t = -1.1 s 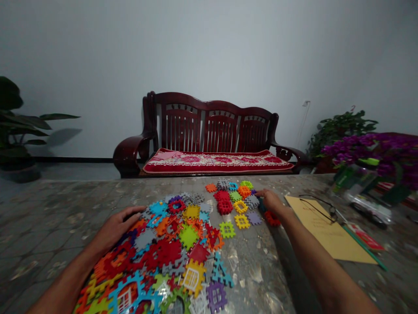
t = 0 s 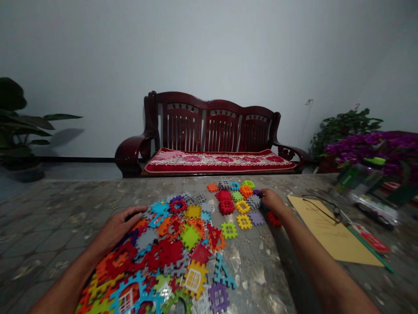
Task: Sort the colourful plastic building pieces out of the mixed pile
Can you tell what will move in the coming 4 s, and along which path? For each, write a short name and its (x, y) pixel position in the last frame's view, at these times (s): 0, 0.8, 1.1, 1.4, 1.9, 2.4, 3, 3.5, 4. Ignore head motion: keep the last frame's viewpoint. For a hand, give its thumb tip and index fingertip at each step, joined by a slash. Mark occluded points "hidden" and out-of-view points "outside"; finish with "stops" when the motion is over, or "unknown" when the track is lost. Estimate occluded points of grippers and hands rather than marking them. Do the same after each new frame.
right hand: (264, 199)/(257, 194) (264, 199)/(254, 194) (264, 197)/(254, 195) (263, 197)/(253, 194) (263, 194)/(256, 195) (265, 196)/(259, 193) (258, 193)/(260, 186) (256, 190)/(260, 186) (254, 195)/(254, 193)

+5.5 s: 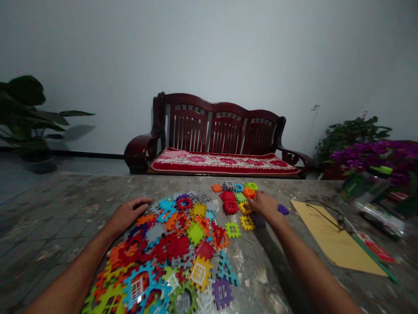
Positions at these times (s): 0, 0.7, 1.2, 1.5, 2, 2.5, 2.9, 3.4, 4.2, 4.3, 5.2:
solid yellow square piece: (199, 210) (199, 210) (198, 208) (201, 210) (197, 210) (197, 210) (197, 210) (196, 205) (204, 202) (205, 203) (198, 204)
pile of colourful plastic pieces: (172, 251) (169, 256) (169, 255) (175, 259) stops
left hand: (149, 205)/(152, 202) (150, 199)/(159, 196) (160, 202)/(167, 199) (165, 204)/(172, 201) (147, 209)/(154, 206) (154, 206)/(159, 203) stops
right hand: (249, 199)/(254, 197) (204, 218)/(203, 204) (203, 223)/(201, 212) (205, 224)/(202, 214) (204, 224)/(201, 215) (210, 213)/(205, 205) (200, 233)/(196, 217) (200, 218)/(197, 207) (212, 204)/(210, 203) (213, 204)/(212, 200) (208, 209)/(204, 201)

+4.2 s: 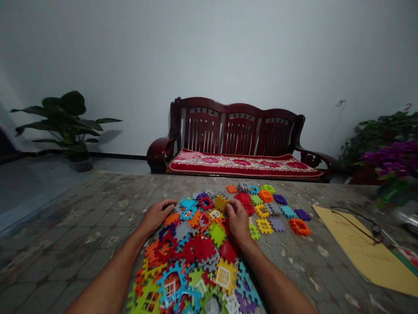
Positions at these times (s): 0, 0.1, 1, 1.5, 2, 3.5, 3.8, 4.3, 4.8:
solid yellow square piece: (221, 202) (222, 203) (216, 204) (209, 209) stops
orange openwork piece: hidden hidden (204, 221) (204, 221) (204, 221) (203, 224) (202, 222) (214, 211) (214, 213)
right hand: (228, 205)/(226, 204) (229, 204)/(228, 201) (225, 209)/(221, 202) (229, 210)/(222, 207) (228, 219)/(223, 219) (205, 229)/(202, 216) (203, 230)/(201, 216) (223, 206)/(217, 209) (222, 210)/(218, 206)

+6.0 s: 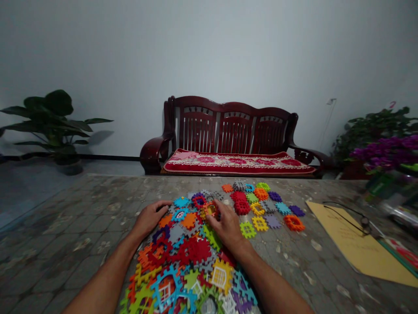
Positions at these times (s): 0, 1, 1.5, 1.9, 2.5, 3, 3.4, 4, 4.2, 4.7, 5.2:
orange openwork piece: (210, 210) (225, 185) stops
solid orange square piece: (189, 221) (189, 221) (189, 221) (189, 221) (189, 221) (189, 221) (188, 222) (206, 204) stops
right hand: (210, 215)/(213, 200) (226, 187)/(228, 177) (225, 188)/(228, 182) (226, 192)/(224, 183) (226, 192)/(220, 185) (205, 213)/(199, 206) (191, 231)/(187, 214) (211, 211)/(208, 195) stops

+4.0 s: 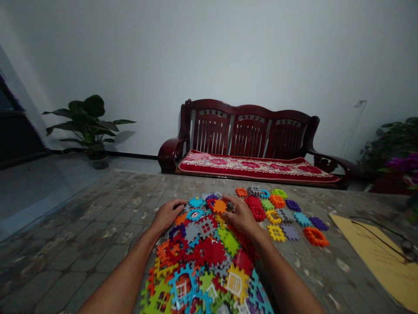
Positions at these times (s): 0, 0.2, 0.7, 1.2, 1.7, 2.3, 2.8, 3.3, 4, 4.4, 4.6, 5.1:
red square piece: hidden hidden (209, 247) (209, 247) (209, 247) (209, 247) (209, 247) (201, 231) (220, 209) (218, 209) stops
right hand: (225, 214)/(223, 197) (226, 214)/(223, 198) (224, 215)/(222, 200) (223, 214)/(222, 199) (225, 207)/(219, 204) (221, 215)/(215, 208) (213, 265)/(202, 243) (208, 228)/(207, 235) (231, 206)/(229, 205) (222, 218)/(217, 200) (219, 217)/(217, 202) (217, 217)/(216, 198)

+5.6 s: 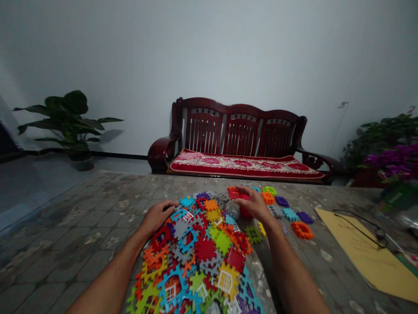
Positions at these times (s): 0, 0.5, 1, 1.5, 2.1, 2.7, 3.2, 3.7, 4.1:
red square piece: (236, 194) (245, 201) stops
pile of colourful plastic pieces: (194, 258) (194, 258) (194, 258) (194, 258) (194, 258) (193, 271) (186, 250) (186, 239) (182, 238)
left hand: (175, 207)/(179, 207) (176, 207)/(179, 206) (176, 207)/(179, 206) (176, 208)/(179, 207) (178, 206)/(179, 204) outside/(205, 282) outside/(200, 264) (180, 258)/(192, 219) (158, 203)/(164, 197)
right hand: (234, 200)/(234, 188) (253, 212)/(250, 198) (253, 214)/(248, 199) (241, 223)/(235, 196) (216, 298)/(208, 244) outside/(213, 301) outside/(199, 267) (200, 296)/(199, 245) (216, 238)/(212, 222)

